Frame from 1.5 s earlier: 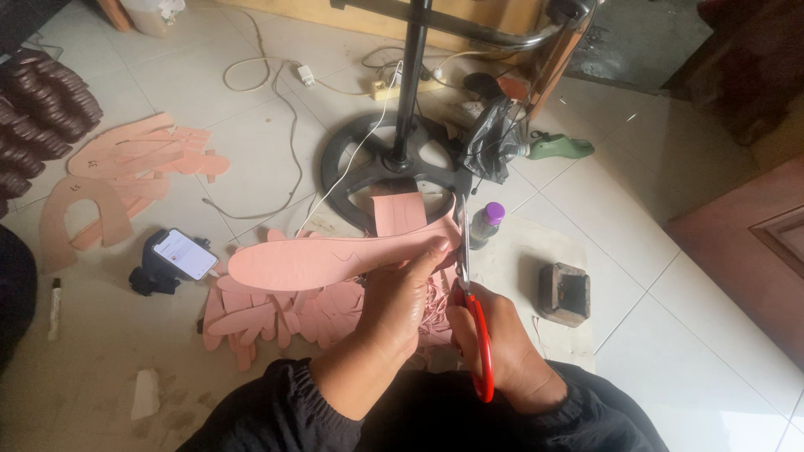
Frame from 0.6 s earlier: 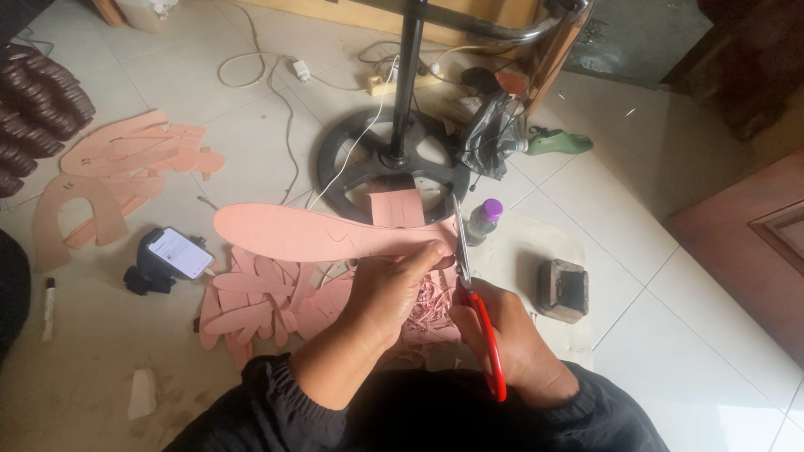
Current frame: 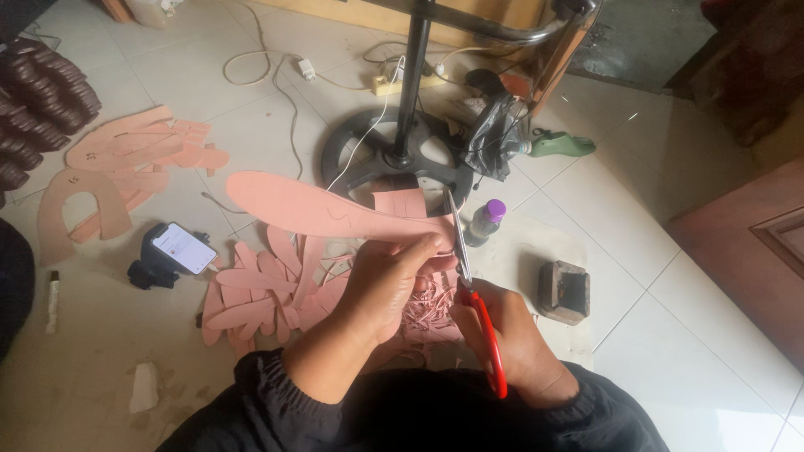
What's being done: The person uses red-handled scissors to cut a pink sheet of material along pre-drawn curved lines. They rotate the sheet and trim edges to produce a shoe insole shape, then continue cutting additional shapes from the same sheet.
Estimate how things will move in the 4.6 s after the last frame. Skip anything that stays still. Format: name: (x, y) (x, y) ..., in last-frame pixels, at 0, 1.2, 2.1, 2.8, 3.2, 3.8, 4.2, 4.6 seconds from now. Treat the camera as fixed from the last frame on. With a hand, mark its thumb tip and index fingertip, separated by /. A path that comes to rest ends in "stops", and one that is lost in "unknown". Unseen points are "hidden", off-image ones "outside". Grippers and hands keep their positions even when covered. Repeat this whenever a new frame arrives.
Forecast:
red-handled scissors: (469, 289) (461, 296) (464, 293) (469, 298) (469, 300) (464, 302) (464, 301) (454, 305)
pink insole cutout: (339, 217) (370, 161) (376, 163) (390, 154) (389, 151) (406, 158) (403, 160) (379, 173)
left hand: (433, 241)/(442, 241) (433, 236)/(437, 225) (432, 229)/(437, 228) (437, 242)/(450, 242) (440, 242)/(449, 240) (435, 257)/(442, 259) (434, 256)/(439, 262) (403, 221)/(410, 223)
right hand: (460, 310)/(464, 316) (444, 318)/(450, 314) (455, 312)/(459, 324) (454, 318)/(463, 321) (457, 319)/(466, 331) (448, 321)/(455, 329) (453, 319)/(463, 338) (446, 324)/(453, 336)

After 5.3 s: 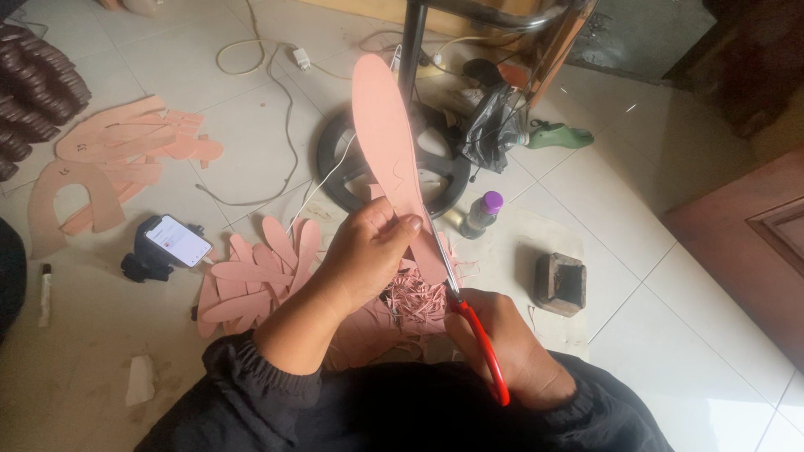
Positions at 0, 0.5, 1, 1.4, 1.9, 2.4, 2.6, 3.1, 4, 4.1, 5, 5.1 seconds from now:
red-handled scissors: (457, 300) (464, 301) (464, 304) (461, 303) (469, 300) (472, 300) (471, 303) (474, 300) (470, 317) (472, 315) (478, 311) (479, 309)
pink insole cutout: (397, 171) (409, 183) (416, 200) (414, 202) (415, 219) (412, 214) (416, 221) (421, 227) (419, 226) (421, 227) (423, 241) (424, 242)
left hand: (418, 222)/(423, 223) (427, 234)/(435, 232) (433, 242)/(442, 243) (432, 240)/(443, 240) (419, 231)/(426, 227) (418, 227)/(426, 219) (423, 237)/(431, 228) (427, 241)/(433, 241) (423, 240)/(430, 233) (428, 245)/(436, 238) (418, 227)/(419, 225) (419, 228)/(420, 222)
right hand: (453, 321)/(455, 330) (453, 320)/(458, 335) (451, 319)/(455, 327) (450, 329)/(463, 330) (451, 327)/(461, 340) (457, 321)/(472, 337) (450, 316)/(458, 336) (445, 326)/(445, 334) (450, 326)/(457, 331) (450, 323)/(458, 326) (449, 319)/(462, 342) (448, 321)/(460, 340)

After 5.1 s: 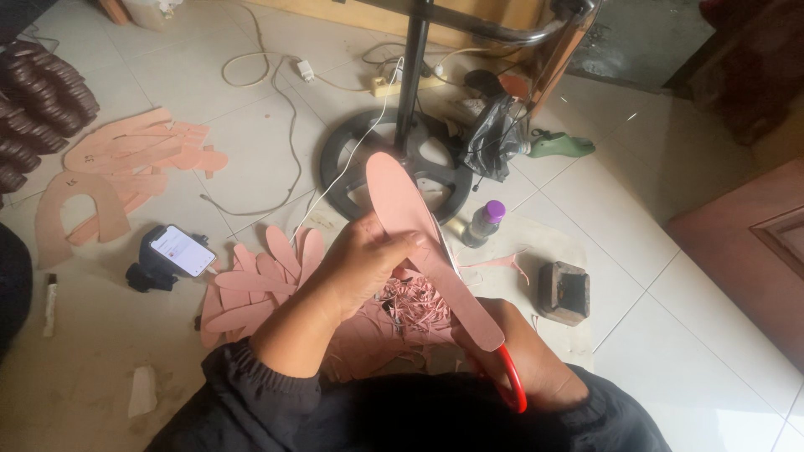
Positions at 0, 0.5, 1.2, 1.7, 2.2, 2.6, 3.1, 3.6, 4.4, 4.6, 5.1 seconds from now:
red-handled scissors: (482, 316) (481, 318) (477, 314) (475, 312) (475, 310) (473, 305) (473, 302) (472, 299) (460, 295) (463, 288) (470, 365)
pink insole cutout: (427, 250) (436, 263) (447, 273) (444, 269) (451, 281) (455, 294) (458, 300) (457, 296) (448, 316) (446, 322) (296, 235)
left hand: (422, 236)/(423, 230) (429, 251)/(427, 243) (436, 260)/(438, 248) (433, 259)/(435, 249) (439, 268)/(442, 258) (443, 281)/(446, 274) (447, 282)/(447, 275) (444, 281)/(444, 277) (436, 296)/(441, 298) (434, 298)/(443, 293) (293, 204)/(303, 206)
right hand: (451, 329)/(463, 348) (459, 347)/(471, 351) (460, 337)/(461, 345) (457, 345)/(474, 349) (459, 327)/(465, 341) (448, 337)/(456, 327) (445, 332)/(443, 322) (442, 333)/(452, 327) (431, 342)/(429, 325) (444, 298)/(439, 320) (481, 381)/(490, 383)

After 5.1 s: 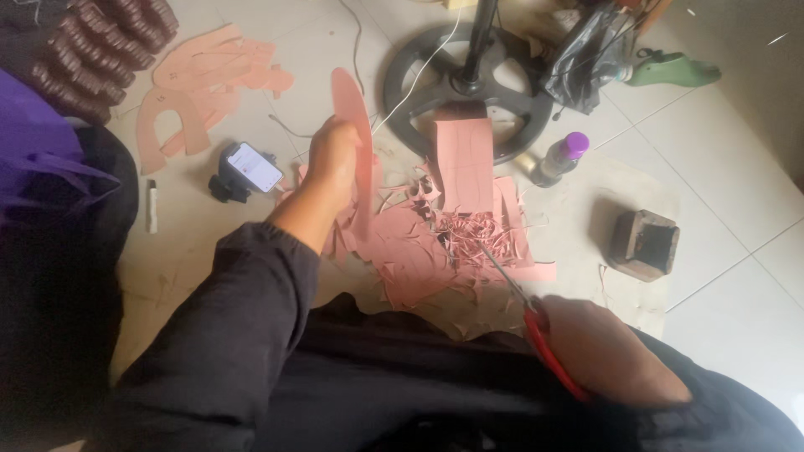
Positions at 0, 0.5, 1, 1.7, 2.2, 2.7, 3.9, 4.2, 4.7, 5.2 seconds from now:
red-handled scissors: (530, 309) (610, 345) (692, 381) (689, 450) (620, 422) (607, 228) (607, 151) (562, 193) (578, 204) (589, 206)
pink insole cutout: (357, 151) (321, 216) (315, 235) stops
pink sheet with drawn outlines: (465, 163) (465, 163) (465, 163) (465, 172) (468, 168) (490, 24) outside outside (443, 29) (443, 46)
left hand: (357, 124)/(367, 127) (321, 208)/(302, 223) (416, 276)/(377, 270) (476, 221)/(435, 199) (456, 203)/(444, 206) (444, 54)/(433, 50) (467, 131)/(505, 138) (480, 132)/(506, 155) (508, 179)/(556, 186) (513, 184)/(565, 209)
right hand: (540, 327)/(550, 330) (609, 373)/(605, 383) (660, 407)/(653, 419) (659, 422)/(650, 439) (642, 416)/(633, 433) (579, 244)/(589, 259) (556, 176)/(555, 163) (520, 217)/(510, 207) (543, 228)/(522, 228) (563, 228)/(544, 237)

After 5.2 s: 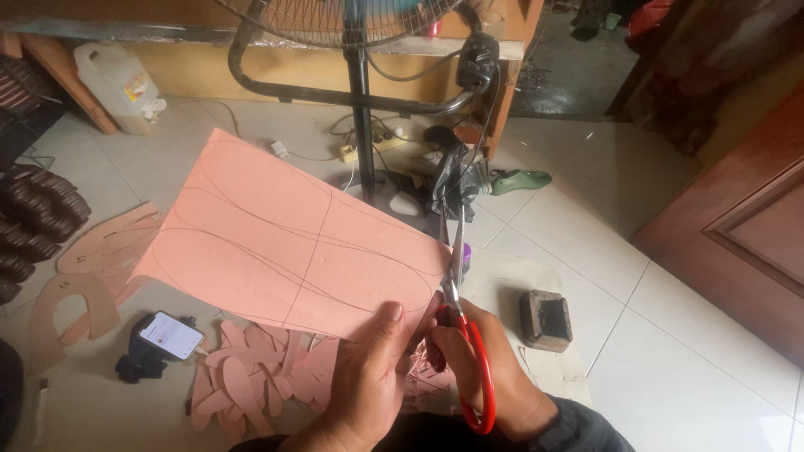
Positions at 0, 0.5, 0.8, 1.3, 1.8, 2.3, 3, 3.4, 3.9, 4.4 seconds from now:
red-handled scissors: (456, 310) (469, 312) (473, 311) (474, 321) (470, 329) (478, 341) (478, 344) (477, 343) (476, 347) (467, 345)
pink sheet with drawn outlines: (303, 245) (300, 230) (298, 216) (304, 206) (336, 214) (337, 217) (338, 222) (336, 224) (352, 238) (363, 246)
left hand: (392, 308)/(438, 317) (383, 300)/(416, 301) (381, 297)/(416, 298) (367, 293)/(398, 280) (378, 310)/(401, 304) (377, 316)/(400, 313) (378, 319)/(398, 322) (378, 318)/(399, 324) (386, 329)/(408, 332) (382, 329)/(402, 327)
right hand: (442, 332)/(434, 342) (461, 336)/(455, 337) (466, 333)/(460, 335) (467, 335)/(472, 345) (458, 361)/(450, 350) (469, 370)/(463, 362) (471, 370)/(476, 371) (467, 365)/(477, 372) (469, 371)/(469, 370) (459, 369)/(458, 372)

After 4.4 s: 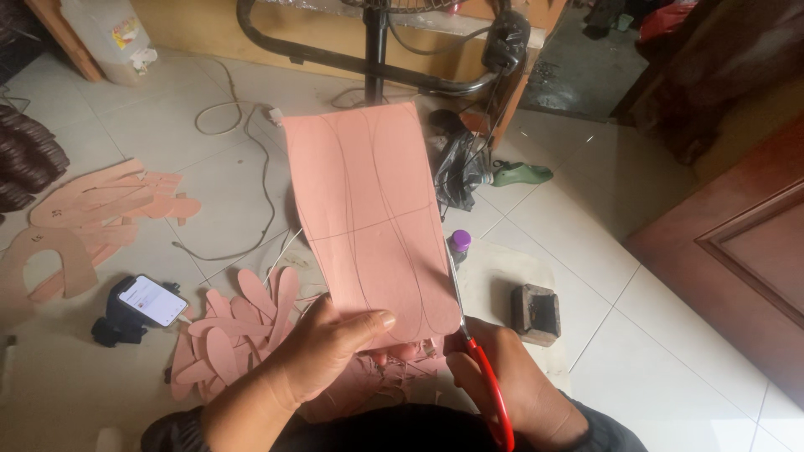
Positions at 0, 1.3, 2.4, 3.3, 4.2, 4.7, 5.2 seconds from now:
red-handled scissors: (469, 336) (473, 340) (477, 341) (480, 349) (479, 352) (475, 354) (483, 348)
pink sheet with drawn outlines: (371, 226) (372, 235) (367, 268) (366, 278) (376, 283) (373, 283) (393, 295)
left hand: (385, 315)/(405, 314) (393, 327)/(415, 329) (367, 296)/(378, 296) (369, 304)/(381, 304) (376, 310)/(388, 321) (371, 303)/(391, 308) (391, 322)/(409, 317)
right hand: (458, 360)/(457, 362) (460, 354)/(457, 359) (460, 371)/(462, 333) (448, 361)/(442, 356) (453, 367)/(440, 354) (448, 357)/(445, 352) (440, 366)/(431, 337)

